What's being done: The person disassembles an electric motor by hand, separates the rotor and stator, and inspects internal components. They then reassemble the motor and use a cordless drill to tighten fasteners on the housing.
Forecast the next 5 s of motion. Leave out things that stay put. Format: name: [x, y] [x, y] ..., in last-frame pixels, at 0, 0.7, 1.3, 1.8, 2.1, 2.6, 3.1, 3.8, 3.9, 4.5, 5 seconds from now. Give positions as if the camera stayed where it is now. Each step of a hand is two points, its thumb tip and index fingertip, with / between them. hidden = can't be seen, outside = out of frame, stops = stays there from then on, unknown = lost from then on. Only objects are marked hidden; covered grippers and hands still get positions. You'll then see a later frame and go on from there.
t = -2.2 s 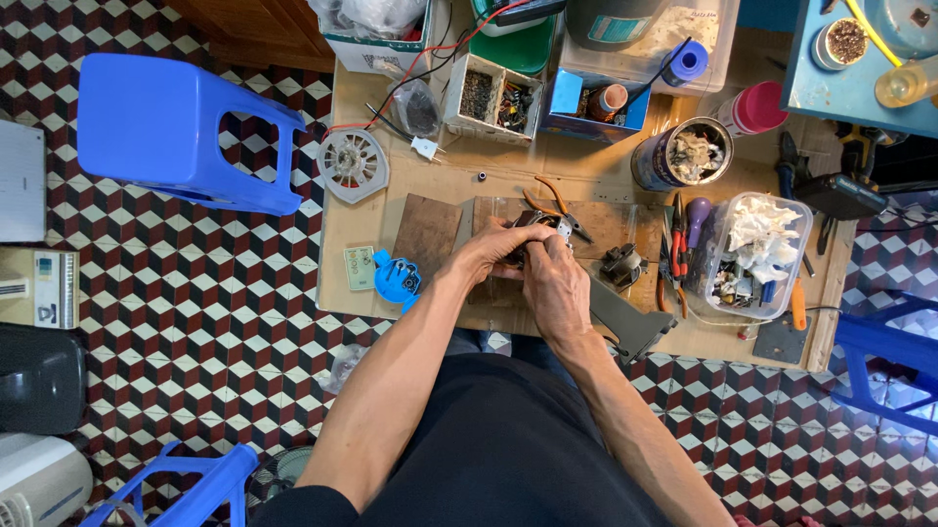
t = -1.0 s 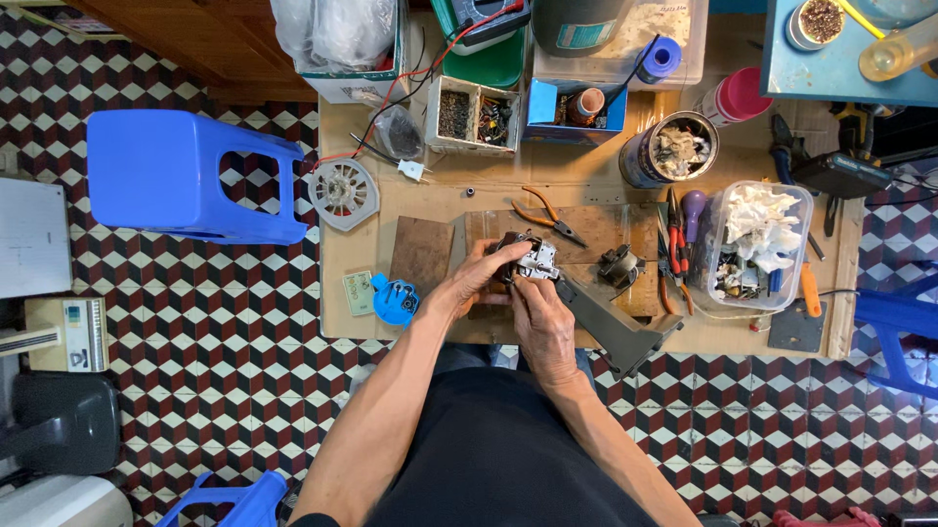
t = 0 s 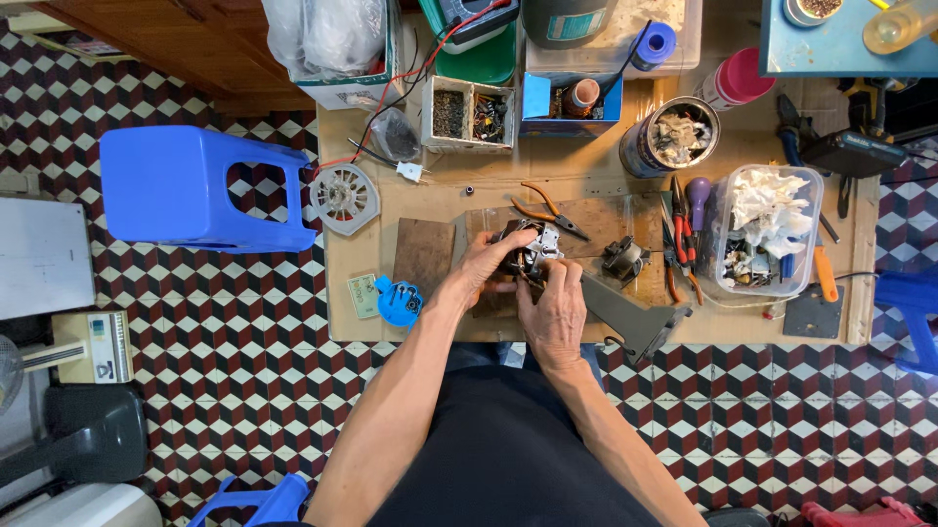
electric fan motor with grey mounting arm: [532, 249] [539, 251] [541, 246] [560, 247] [566, 246] [567, 242] [570, 245] [567, 251] stops
crumpled white tissue: [772, 209] [772, 209] [772, 209] [772, 209] [772, 209] [769, 209] [784, 231] [812, 239] [802, 244] [790, 247] [778, 248]
left hand: [527, 236]/[512, 242] [531, 238]/[517, 243] [532, 230]/[515, 239] [551, 226]/[532, 230] [553, 224]/[532, 224] [556, 221]/[533, 223] [559, 225]/[534, 225] [558, 231]/[533, 229] [557, 233]/[532, 230] [558, 234]/[536, 231] [559, 234]/[541, 232]
right hand: [523, 283]/[546, 263] [554, 279]/[558, 268] [539, 275]/[555, 261] [766, 271]/[739, 268] outside [828, 188]/[864, 163] [861, 210]/[855, 196] [915, 228]/[902, 209] [936, 233]/[920, 224] [889, 239]/[870, 242] [837, 260]/[816, 249]

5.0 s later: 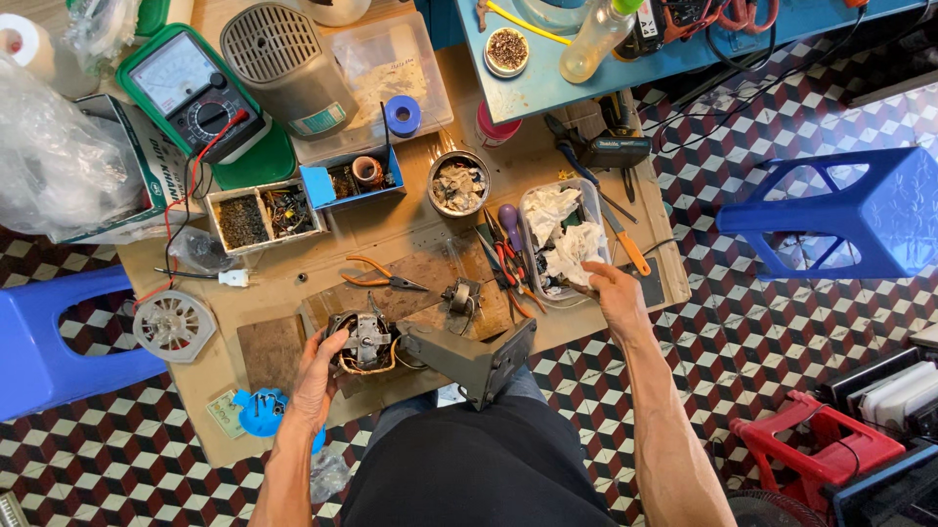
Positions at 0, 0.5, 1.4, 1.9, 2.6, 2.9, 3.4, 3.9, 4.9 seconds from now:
electric fan motor with grey mounting arm: [365, 343] [364, 341] [366, 330] [366, 329] [338, 358] [328, 362] [323, 359] stops
yellow and black cordless drill: [616, 132] [616, 132] [616, 132] [661, 155] [569, 404] [507, 437] [481, 429] [473, 424] [473, 426]
left hand: [338, 336]/[340, 326] [337, 335]/[337, 325] [340, 307]/[336, 307] [339, 313]/[338, 311] [312, 357]/[321, 335] [300, 362]/[314, 339] [295, 360]/[312, 339] stops
right hand: [590, 273]/[579, 264] [547, 283]/[547, 272] [595, 82]/[615, 60] [636, 149]/[647, 150] [486, 438]/[493, 385] [408, 490]/[415, 479] [378, 489]/[397, 480] [372, 480]/[384, 471] [361, 483]/[386, 469]

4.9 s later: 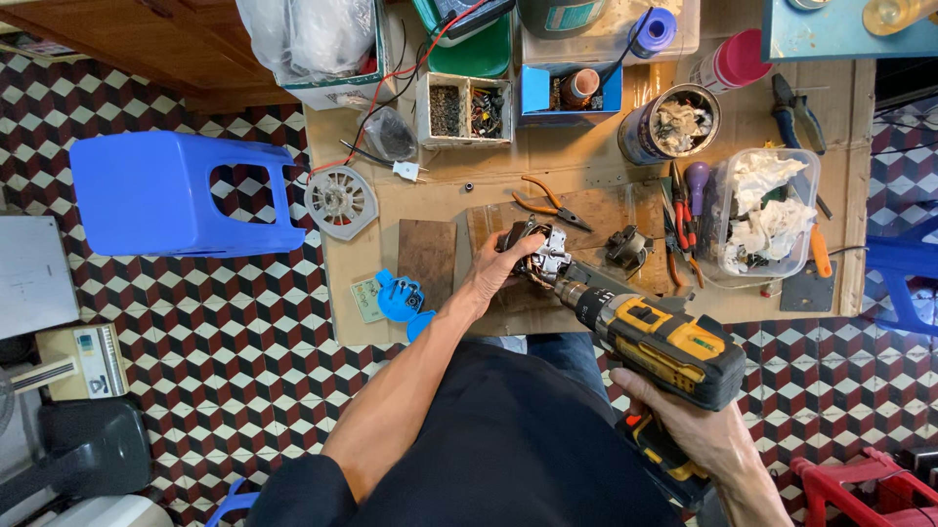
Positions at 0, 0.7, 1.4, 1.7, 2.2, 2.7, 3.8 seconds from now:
electric fan motor with grey mounting arm: [544, 253] [543, 253] [543, 252] [544, 253] [543, 252] [540, 251] [569, 259]
yellow and black cordless drill: [660, 369] [655, 369] [656, 368] [650, 368] [637, 370] [612, 373] [727, 344]
left hand: [533, 244]/[518, 236] [532, 246]/[515, 237] [532, 244]/[517, 236] [530, 245]/[517, 237] [530, 242]/[519, 236] [531, 243]/[515, 235] [563, 244]/[544, 235]
right hand: [619, 379]/[627, 376] [613, 383]/[615, 375] [611, 379]/[618, 370] [607, 381]/[607, 369] [601, 399]/[605, 382] [589, 401]/[601, 385] [698, 335]/[683, 329]

